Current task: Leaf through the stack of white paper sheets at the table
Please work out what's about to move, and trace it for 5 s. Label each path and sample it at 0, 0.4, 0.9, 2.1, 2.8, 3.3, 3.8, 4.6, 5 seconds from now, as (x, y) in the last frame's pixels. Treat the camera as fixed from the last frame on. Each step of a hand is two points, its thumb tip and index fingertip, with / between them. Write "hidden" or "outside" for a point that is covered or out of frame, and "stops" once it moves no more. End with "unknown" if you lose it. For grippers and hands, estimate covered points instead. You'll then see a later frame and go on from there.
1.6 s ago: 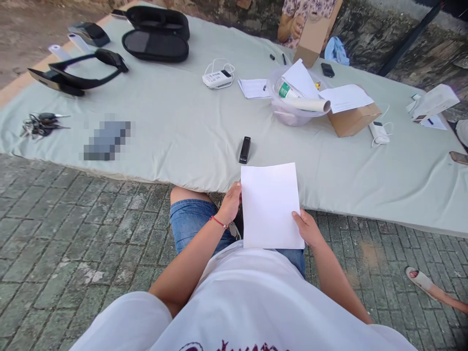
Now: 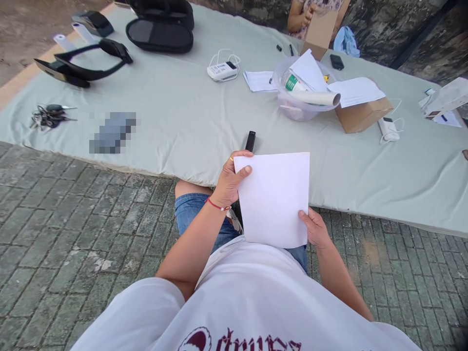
stack of white paper sheets: (274, 199) (275, 198) (273, 199) (285, 187) (282, 190) (277, 197) (279, 196) stops
left hand: (252, 166)/(248, 157) (253, 164)/(250, 156) (252, 173)/(247, 154) (247, 163)/(251, 160) (245, 163)/(248, 171) (248, 162)/(250, 170) unknown
right hand: (300, 212)/(293, 203) (301, 210)/(294, 200) (300, 212)/(291, 204) (309, 208)/(303, 196) (307, 209)/(301, 199) stops

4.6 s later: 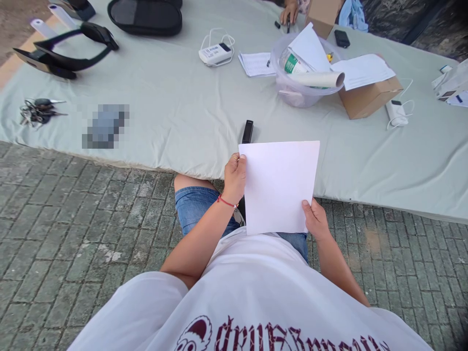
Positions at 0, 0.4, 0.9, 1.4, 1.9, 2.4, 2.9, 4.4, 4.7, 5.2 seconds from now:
stack of white paper sheets: (279, 187) (279, 186) (272, 194) (271, 192) (271, 187) (272, 189) (273, 186) (272, 189) (268, 190) (260, 189)
left hand: (245, 153)/(247, 158) (241, 154)/(246, 159) (245, 161)/(248, 164) (245, 161)/(248, 163) (246, 156)/(250, 158) (247, 156)/(250, 160) (245, 155)/(247, 159) (247, 156)/(251, 161) (246, 178)/(248, 186) (238, 178)/(239, 186)
right hand: (304, 203)/(299, 192) (304, 203)/(299, 192) (294, 201)/(287, 197) (293, 197)/(288, 196) (308, 183)/(303, 183) (299, 162)/(294, 161) (299, 153)/(295, 157) (248, 146)/(248, 151) (249, 146)/(250, 153) (255, 147)/(257, 151)

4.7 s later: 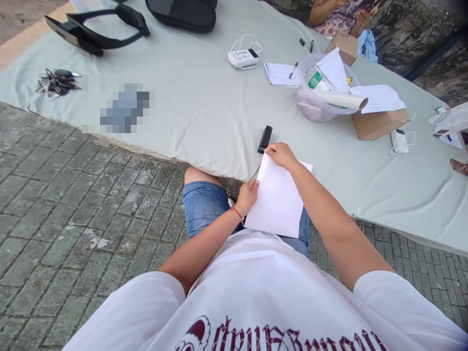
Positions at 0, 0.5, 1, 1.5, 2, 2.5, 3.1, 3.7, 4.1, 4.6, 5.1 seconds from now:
stack of white paper sheets: (279, 195) (271, 192) (272, 189) (271, 187) (272, 188) (268, 192) (267, 196) (275, 197) (291, 196) (281, 197) (281, 196)
left hand: (259, 180)/(260, 188) (252, 179)/(251, 187) (254, 174)/(257, 179) (254, 174)/(256, 180) (253, 174)/(255, 181) (250, 179)/(250, 188) (248, 185)/(247, 191) (256, 199)/(253, 201) (253, 198)/(249, 193) (254, 194)/(254, 199) (254, 192)/(247, 195)
right hand: (267, 150)/(266, 156) (271, 151)/(272, 156) (271, 148)/(272, 152) (259, 123)/(260, 117) (255, 124)/(254, 125) (293, 137)/(284, 138) (290, 208)/(289, 205) (293, 211)/(290, 206) (314, 210)/(313, 207) (301, 210)/(296, 205) (303, 208)/(300, 206)

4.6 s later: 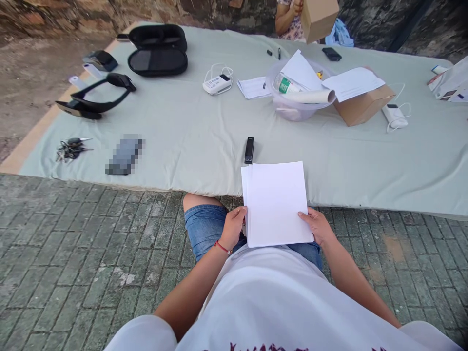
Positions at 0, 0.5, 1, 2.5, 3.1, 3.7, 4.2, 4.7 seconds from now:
left hand: (248, 207)/(251, 211) (248, 205)/(244, 209) (245, 203)/(250, 207) (246, 200)/(247, 203) (249, 203)/(247, 206) (246, 201)/(245, 205) (243, 200)/(242, 202) (247, 204)/(246, 210)
right hand: (299, 213)/(296, 209) (302, 211)/(300, 208) (300, 211)/(298, 208) (300, 210)/(297, 207) (299, 210)/(296, 209) (308, 208)/(306, 207) (298, 211)/(296, 211) (306, 208)/(304, 210)

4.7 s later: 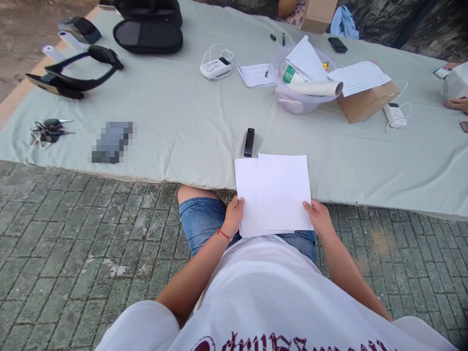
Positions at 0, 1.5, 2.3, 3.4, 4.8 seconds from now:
stack of white paper sheets: (274, 195) (273, 199) (285, 197) (281, 200) (285, 200)
left hand: (245, 198)/(244, 204) (254, 194)/(259, 193) (274, 173)/(276, 175) (270, 173)/(272, 172) (265, 173)/(268, 158)
right hand: (304, 203)/(301, 205) (293, 212)/(289, 207) (324, 183)/(323, 178) (299, 173)/(296, 169) (301, 204)/(296, 202)

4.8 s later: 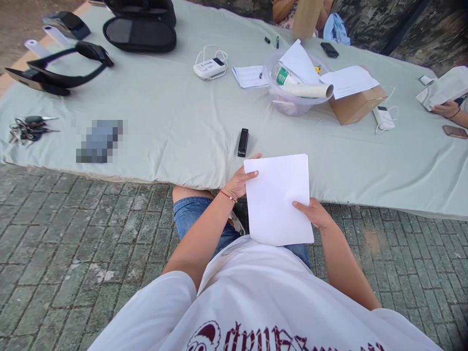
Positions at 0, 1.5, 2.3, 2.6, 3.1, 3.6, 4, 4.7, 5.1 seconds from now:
left hand: (258, 173)/(261, 158) (255, 161)/(261, 156) (264, 165)/(263, 155) (264, 167)/(266, 167) (261, 166)/(265, 168) (259, 167)/(264, 168) (260, 167)/(265, 168) (260, 166)/(265, 169) (254, 176)/(257, 176)
right hand: (294, 204)/(290, 202) (298, 197)/(293, 192) (304, 197)/(298, 193) (312, 176)/(311, 167) (279, 166)/(274, 158) (273, 167)/(267, 162) (263, 168)/(250, 163) (252, 165)/(251, 167) (252, 161)/(252, 165)

